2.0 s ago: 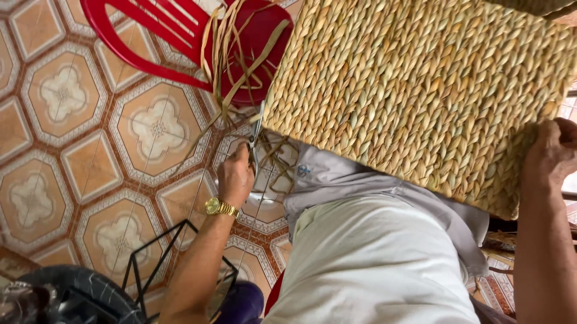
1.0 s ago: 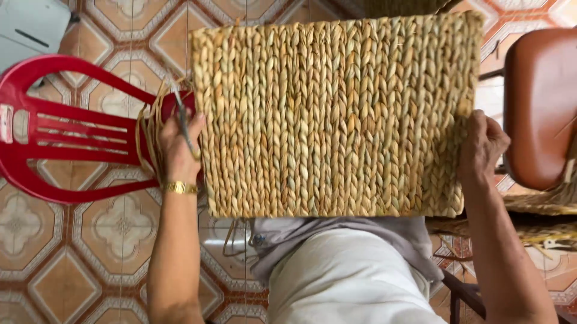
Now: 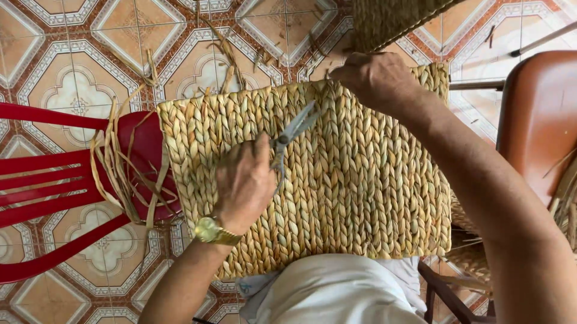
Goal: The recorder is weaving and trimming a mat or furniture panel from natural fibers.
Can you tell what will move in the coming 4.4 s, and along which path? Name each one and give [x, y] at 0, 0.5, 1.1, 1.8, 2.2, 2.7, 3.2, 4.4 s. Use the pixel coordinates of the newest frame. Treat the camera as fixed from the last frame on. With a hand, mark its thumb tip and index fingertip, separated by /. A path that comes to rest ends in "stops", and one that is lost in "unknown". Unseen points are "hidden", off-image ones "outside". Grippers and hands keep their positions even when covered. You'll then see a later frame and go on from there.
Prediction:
woven fiber panel: [311, 173] [311, 173] [311, 173] [311, 173] [311, 173] [308, 184] [307, 182] [305, 188]
metal scissors: [284, 140] [310, 119] [226, 153] [168, 137] [124, 132] [135, 127] [143, 124] [131, 157]
left hand: [260, 158]/[260, 134] [290, 131]/[285, 119] [211, 177]/[204, 155] [140, 157]/[143, 161] [101, 148]/[96, 154] [105, 134]/[101, 133] [120, 138]/[118, 127] [152, 166]/[145, 160]
right hand: [344, 76]/[338, 73] [350, 76]/[358, 83] [282, 59]/[301, 57] [202, 91]/[206, 91] [210, 72]/[230, 83] [222, 90]/[245, 104] [221, 89]/[247, 105] [434, 133]/[439, 123]

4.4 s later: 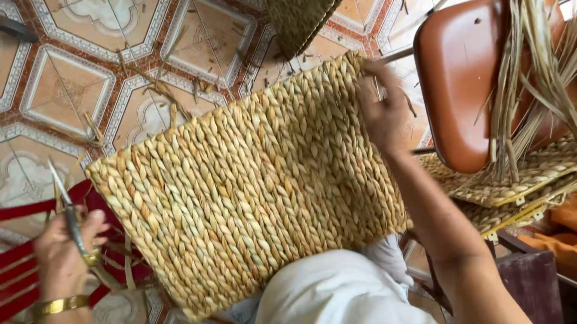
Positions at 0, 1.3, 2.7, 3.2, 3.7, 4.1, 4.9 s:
woven fiber panel: [252, 180] [285, 145] [265, 160] stops
metal scissors: [69, 210] [108, 240] [287, 95] [316, 66] [305, 62] [305, 84] [319, 73]
left hand: [96, 211]/[87, 208] [144, 245]/[135, 229] [265, 114]/[266, 101] [294, 76]/[290, 70] [291, 71]/[288, 63] [285, 91]/[281, 75] [298, 85]/[294, 66]
right hand: [354, 83]/[355, 71] [398, 110]/[398, 68] [354, 23]/[352, 25] [346, 26]/[345, 24] outside [350, 60]/[360, 63] [352, 39]/[358, 44]

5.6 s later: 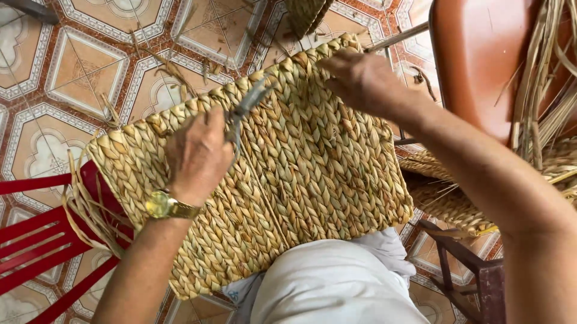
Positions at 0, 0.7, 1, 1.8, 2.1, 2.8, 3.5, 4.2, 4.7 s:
metal scissors: [237, 115] [277, 129] [222, 134] [242, 133] [241, 128] [224, 133] [271, 127] [268, 126] [271, 121]
left hand: [215, 130]/[214, 116] [253, 140]/[252, 128] [212, 151]/[208, 135] [223, 146]/[214, 128] [225, 146]/[213, 124] [210, 150]/[201, 129] [251, 140]/[243, 121] [250, 140]/[245, 127] [253, 133]/[244, 118]
right hand: [328, 80]/[322, 61] [337, 70]/[344, 56] unknown

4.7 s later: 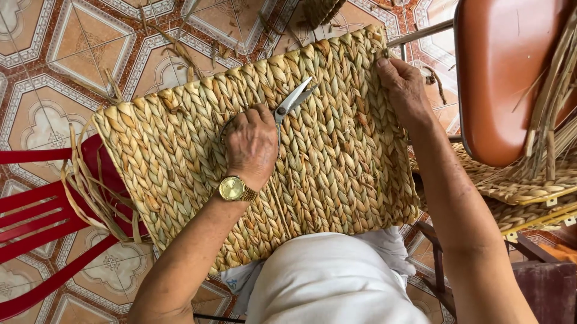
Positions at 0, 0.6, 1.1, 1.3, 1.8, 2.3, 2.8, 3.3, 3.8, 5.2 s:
woven fiber panel: [263, 148] [260, 161] [260, 161] [260, 161] [262, 160] [262, 168] stops
metal scissors: [280, 112] [280, 102] [302, 79] [258, 79] [238, 130] [289, 162] [320, 140] [326, 132] [288, 153] [289, 147]
left hand: [261, 124]/[254, 108] [259, 114]/[255, 96] [285, 87]/[284, 86] [255, 96]/[247, 81] [239, 146]/[227, 135] [265, 177]/[269, 155] [294, 152]/[296, 129] [302, 143]/[303, 124] [266, 164]/[267, 149] [275, 162]/[272, 148]
right hand: [381, 61]/[376, 78] [356, 52]/[361, 38] [365, 29]/[369, 31] [398, 41]/[398, 35] [360, 107]/[367, 97] [395, 105]/[400, 104] [364, 121]/[370, 127] [362, 118]/[369, 122] [353, 130]/[354, 120] [424, 84]/[420, 85]

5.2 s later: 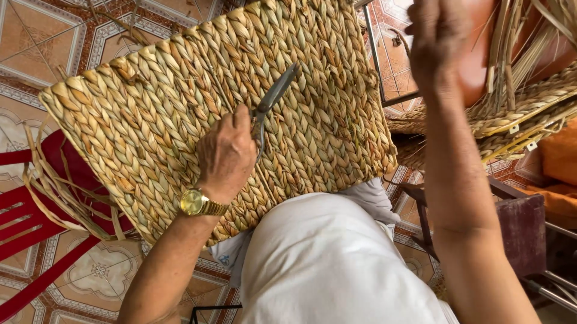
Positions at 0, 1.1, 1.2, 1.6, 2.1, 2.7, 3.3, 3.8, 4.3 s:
metal scissors: [261, 110] [263, 130] [263, 133] [289, 136] [278, 128] [306, 148] [280, 150] [289, 148] [294, 140]
left hand: [249, 126]/[244, 112] [252, 146]/[248, 137] [249, 147]/[245, 135] [266, 150]/[265, 128] [268, 139]/[263, 128] [283, 149]/[283, 136] [261, 157]/[257, 142] [268, 153]/[266, 136] [272, 144]/[270, 134]
right hand: [389, 26]/[385, 28] [383, 52]/[378, 47] [349, 82]/[345, 68] [326, 101]/[326, 104] [367, 52]/[362, 49] [348, 130]/[354, 127] [332, 124]/[335, 122] [331, 123]/[337, 122] [353, 103]/[357, 101]

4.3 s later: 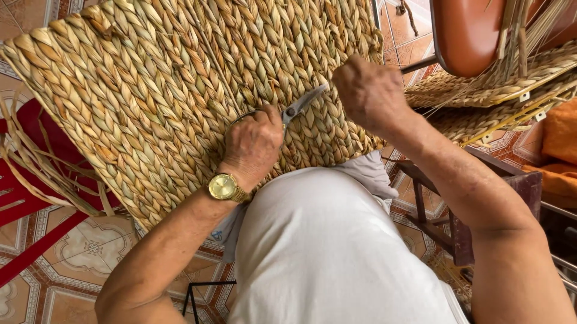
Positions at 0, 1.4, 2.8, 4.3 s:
woven fiber panel: [216, 86] [216, 86] [216, 86] [231, 99]
metal scissors: [289, 113] [313, 143] [325, 128] [228, 128]
left hand: [266, 117]/[264, 107] [293, 137]/[294, 121] [300, 127]/[303, 113] [217, 143]/[209, 129]
right hand: [353, 73]/[357, 71] [368, 147]/[371, 142] [366, 111]/[371, 111] [410, 95]/[412, 95]

